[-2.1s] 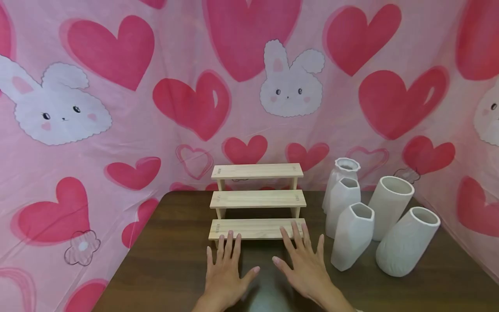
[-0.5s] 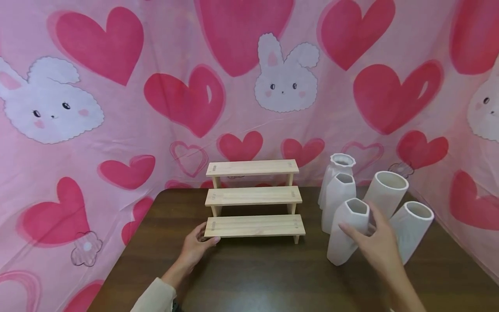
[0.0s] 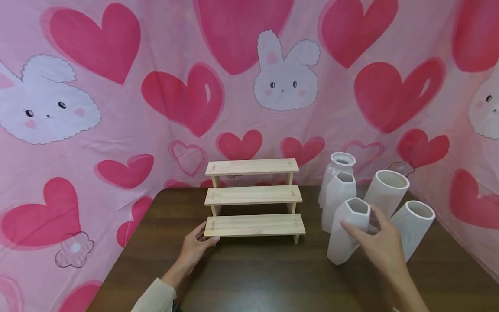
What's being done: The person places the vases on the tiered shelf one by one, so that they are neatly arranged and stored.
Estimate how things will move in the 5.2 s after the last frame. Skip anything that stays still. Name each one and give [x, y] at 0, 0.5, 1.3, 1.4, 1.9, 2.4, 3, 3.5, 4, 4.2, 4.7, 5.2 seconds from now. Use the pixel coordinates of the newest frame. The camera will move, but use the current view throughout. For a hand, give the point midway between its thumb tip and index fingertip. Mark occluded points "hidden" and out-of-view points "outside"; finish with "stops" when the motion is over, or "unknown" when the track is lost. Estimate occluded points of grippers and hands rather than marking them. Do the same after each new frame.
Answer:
white faceted vase: [347, 231] [337, 230] [280, 220] [271, 214] [243, 203] [231, 200] stops
right hand: [356, 213] [344, 214] [285, 202] [272, 198] [240, 184] [226, 182] [222, 180] [235, 180] [274, 179] [297, 176] [365, 173] [415, 199]

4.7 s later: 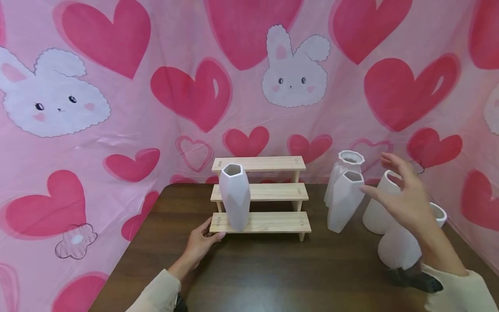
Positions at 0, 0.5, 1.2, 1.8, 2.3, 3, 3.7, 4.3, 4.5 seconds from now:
white tapered textured vase: [402, 243] [402, 243] [411, 236] [378, 229] [342, 215] [293, 198] [283, 196] stops
right hand: [375, 171] [426, 200] [424, 212] [390, 206] [351, 192] [294, 174] [281, 173] stops

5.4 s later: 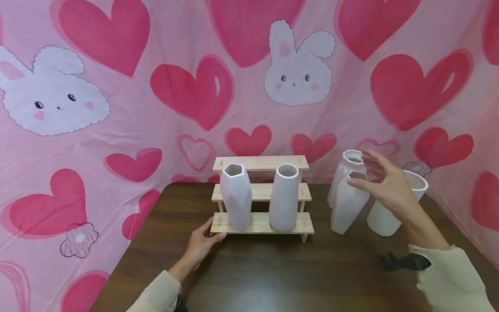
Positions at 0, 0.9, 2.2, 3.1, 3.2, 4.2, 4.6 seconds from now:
white faceted vase: [349, 203] [349, 201] [350, 181] [321, 137] [314, 135] [254, 147] [249, 152]
right hand: [358, 164] [360, 181] [366, 161] [333, 112] [324, 111] [250, 126] [243, 132]

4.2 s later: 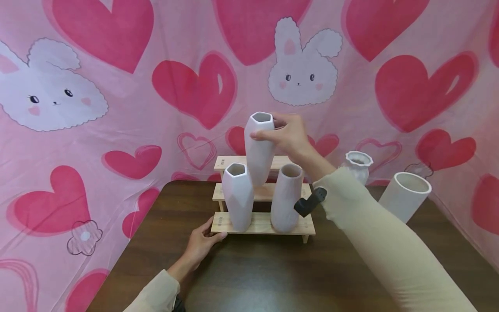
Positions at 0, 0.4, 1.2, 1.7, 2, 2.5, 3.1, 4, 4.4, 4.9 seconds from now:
white faceted vase: [260, 148] [254, 153] [252, 157] stops
right hand: [255, 126] [247, 132] [246, 138] [248, 138] [251, 135] [285, 127] [344, 142] [418, 173] [412, 183] [411, 184]

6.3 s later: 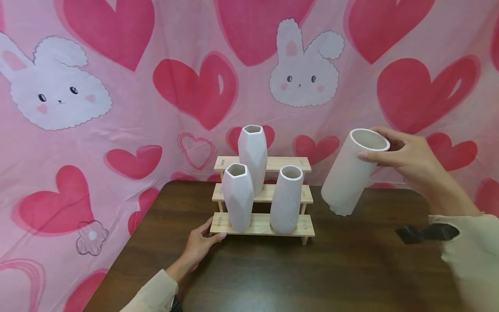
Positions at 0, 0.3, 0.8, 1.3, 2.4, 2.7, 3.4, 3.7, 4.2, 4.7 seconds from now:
white ribbed cylindrical vase: [353, 170] [332, 163] [312, 158] [297, 158] stops
white fluted vase with scalloped rim: [342, 209] [342, 209] [342, 209] [342, 209] [342, 209] [342, 209] [342, 209] [342, 209] [357, 173] [351, 171]
right hand: [368, 144] [341, 136] [313, 137] [297, 140] [305, 140] [329, 139] [366, 141] [365, 159] [358, 165] [360, 163]

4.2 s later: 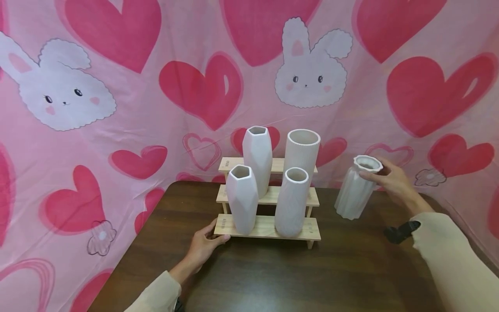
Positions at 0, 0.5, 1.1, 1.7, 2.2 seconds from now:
white fluted vase with scalloped rim: [357, 187] [355, 187] [357, 154] [333, 116] [301, 105]
right hand: [366, 167] [367, 166] [376, 125] [355, 82] [309, 76]

